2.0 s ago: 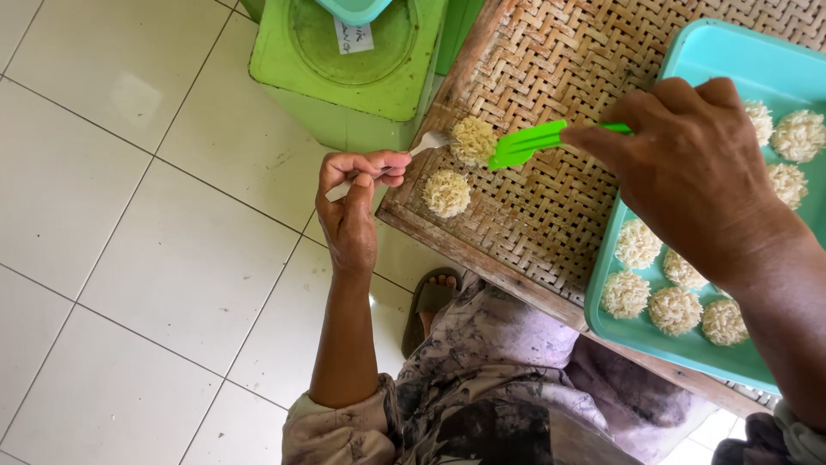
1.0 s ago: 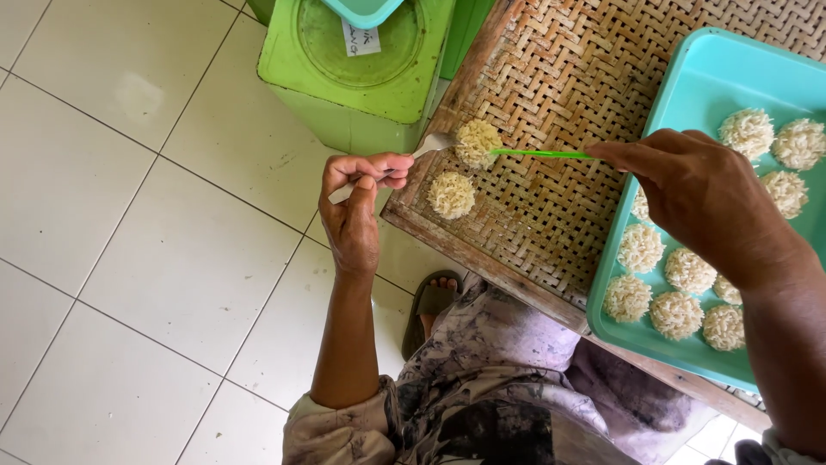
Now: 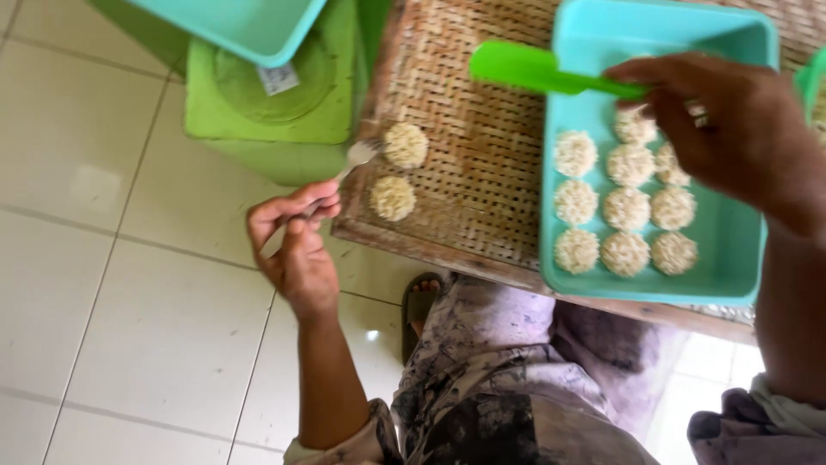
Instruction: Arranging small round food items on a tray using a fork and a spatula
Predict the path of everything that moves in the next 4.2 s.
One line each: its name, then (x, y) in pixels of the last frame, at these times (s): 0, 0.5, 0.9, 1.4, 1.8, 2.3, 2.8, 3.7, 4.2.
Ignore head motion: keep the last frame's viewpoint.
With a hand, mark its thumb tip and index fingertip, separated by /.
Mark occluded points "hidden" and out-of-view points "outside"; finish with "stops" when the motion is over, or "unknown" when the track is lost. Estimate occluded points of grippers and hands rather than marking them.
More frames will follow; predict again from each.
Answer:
metal fork: (333, 185) (440, 181) (459, 176) (482, 165) (496, 155) (512, 144) (510, 145) (532, 126) (567, 69)
green plastic spatula: (558, 78) (653, 178) (642, 156) (646, 144) (667, 108) (634, 41) (629, 44) (667, 46) (628, 63)
round rice cake: (574, 154) (574, 154) (582, 144) (620, 78) (613, 68) (613, 68) (609, 66) (616, 81) (616, 81)
left hand: (301, 218)/(294, 203) (412, 204)/(415, 187) (432, 197)/(434, 181) (456, 185)/(458, 172) (470, 174)/(473, 159) (485, 163)/(489, 150) (484, 162)/(490, 151) (515, 143)/(512, 136) (566, 70)/(567, 62)
right hand: (650, 88)/(621, 73) (729, 190)/(699, 176) (711, 163)/(682, 151) (724, 152)/(686, 143) (748, 117)/(709, 96) (710, 27)/(664, 13) (706, 24)/(660, 24) (747, 38)/(708, 20) (697, 61)/(656, 48)

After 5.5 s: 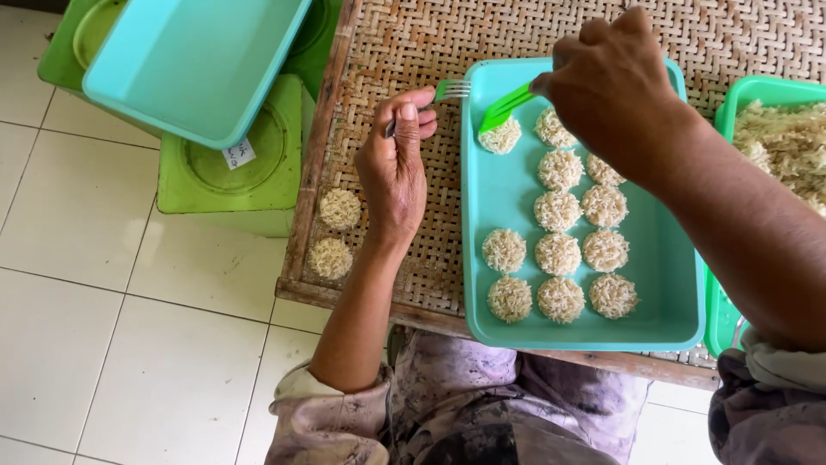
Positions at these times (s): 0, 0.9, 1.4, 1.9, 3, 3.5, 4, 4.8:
metal fork: (423, 103) (507, 86) (459, 88) (400, 91) (402, 155) (421, 133) (281, 156) (239, 176)
green plastic spatula: (516, 99) (568, 176) (542, 153) (527, 138) (341, 78) (357, 66) (214, 108) (170, 130)
round rice cake: (499, 133) (521, 123) (512, 120) (476, 109) (413, 147) (413, 147) (432, 140) (441, 133)
left hand: (414, 113)/(428, 99) (504, 96)/(514, 88) (500, 94)/(510, 93) (375, 90)/(398, 80) (352, 120)/(381, 117) (384, 94)/(408, 92) (209, 123)/(241, 110) (175, 157)/(210, 139)
right hand: (569, 72)/(540, 69) (609, 221)/(581, 200) (575, 205)/(554, 181) (568, 191)/(547, 163) (412, 107)/(414, 93) (419, 106)/(420, 85) (423, 166)/(428, 116) (424, 126)/(435, 100)

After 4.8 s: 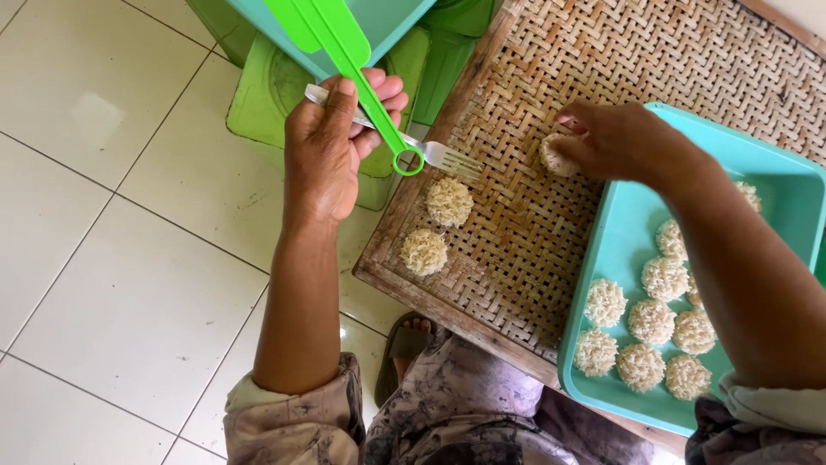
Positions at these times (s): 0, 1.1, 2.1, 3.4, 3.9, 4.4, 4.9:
metal fork: (394, 134) (378, 137) (373, 145) (379, 131) (384, 129) stops
green plastic spatula: (346, 58) (324, 69) (323, 82) (335, 68) (339, 64) (349, 60) (343, 63)
round rice cake: (560, 154) (480, 134) (460, 155) (458, 155) (462, 143) stops
left hand: (345, 90)/(374, 83) (323, 97)/(352, 87) (321, 107)/(350, 99) (330, 87)/(358, 80) (338, 83)/(364, 78) (349, 85)/(374, 78) (342, 82)/(368, 78)
right hand: (555, 143)/(563, 119) (489, 136)/(487, 125) (483, 148)/(478, 147) (496, 139)/(484, 138) (494, 150)/(499, 150) (506, 131)/(508, 123) (487, 150)/(479, 130)

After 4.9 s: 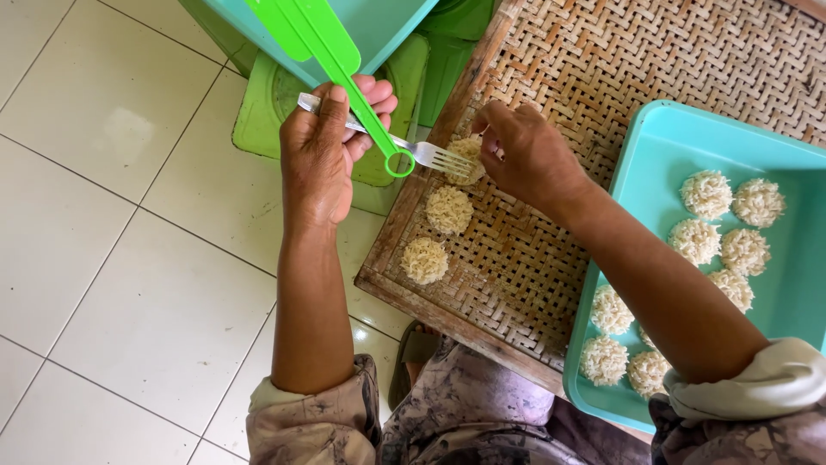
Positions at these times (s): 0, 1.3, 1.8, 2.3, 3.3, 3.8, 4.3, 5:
metal fork: (387, 137) (702, 236) (760, 247) outside (305, 111) (320, 112) (333, 121) (328, 131)
green plastic spatula: (339, 74) (720, 156) (803, 143) outside (554, 117) (495, 155) (501, 125) (451, 119)
left hand: (338, 93)/(365, 86) (717, 187)/(706, 180) (780, 206)/(781, 195) outside (260, 104)/(261, 57) (282, 107)/(285, 68) (300, 113)/(303, 72) (299, 121)/(305, 78)
right hand: (495, 149)/(485, 130) outside unknown

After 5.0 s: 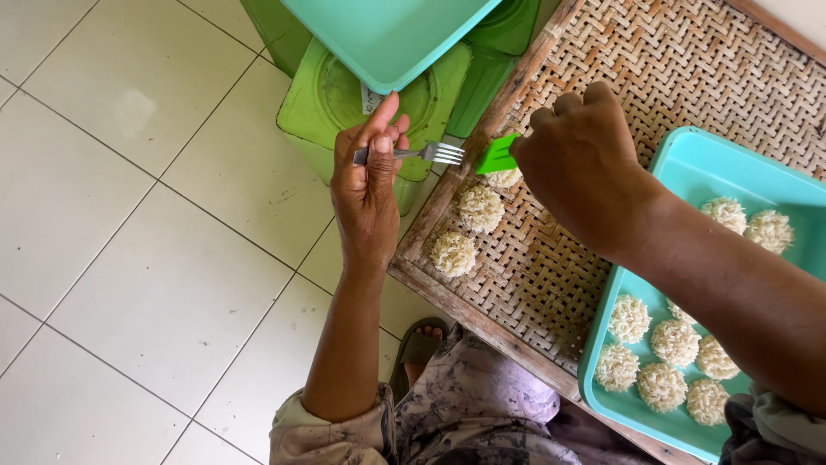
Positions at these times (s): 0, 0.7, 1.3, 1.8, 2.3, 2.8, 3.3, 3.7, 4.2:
metal fork: (408, 154) (433, 156) (456, 165) (627, 235) (701, 282) (691, 278) (686, 272) (668, 259) (664, 255)
green plastic spatula: (503, 152) (539, 173) (551, 187) (819, 340) (706, 346) (685, 335) (691, 305) (735, 236) (714, 221)
round rice cake: (629, 319) (629, 319) (629, 319) (629, 319) (629, 319) (655, 301) (699, 256) (732, 215) (786, 196)
left hand: (387, 144)/(394, 107) (419, 144)/(428, 113) (443, 156)/(451, 128) (602, 226)/(624, 195) (691, 278)/(707, 239) (683, 270)/(699, 236) (678, 262)/(688, 225) (648, 246)/(665, 206) (646, 242)/(663, 205)
right hand: (566, 161)/(562, 153) (601, 180)/(561, 157) (618, 200)/(579, 176) outside (779, 402)/(744, 352) (758, 385)/(737, 347) (760, 349)/(737, 309) (790, 272)/(766, 263) (793, 252)/(763, 236)

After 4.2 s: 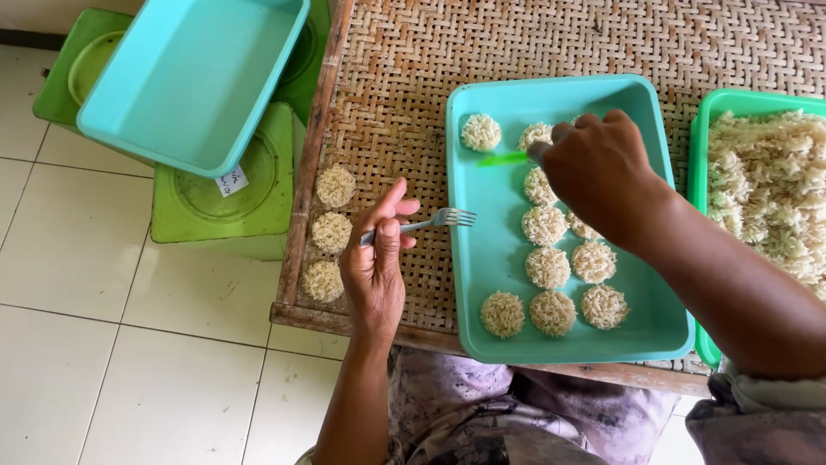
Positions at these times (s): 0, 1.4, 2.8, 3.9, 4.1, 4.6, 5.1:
metal fork: (417, 226) (418, 231) (402, 170) (427, 150) (432, 175) (452, 191) (451, 178)
green plastic spatula: (514, 159) (520, 107) (514, 108) (532, 114) (542, 100) (535, 105) (510, 136)
round rice cake: (481, 132) (503, 135) (489, 147) (489, 147) (489, 147) (489, 147) (473, 145)
left hand: (388, 223)/(398, 184) (393, 227)/(400, 192) (388, 172)/(395, 137) (407, 143)/(412, 111) (413, 158)/(423, 125) (453, 189)/(459, 175) (450, 188)/(452, 181)
right hand: (584, 157)/(559, 153) (575, 100)/(564, 90) (543, 95)/(539, 96) (568, 106)/(562, 104) (585, 84)/(558, 75) (575, 84)/(544, 75) (531, 122)/(511, 117)

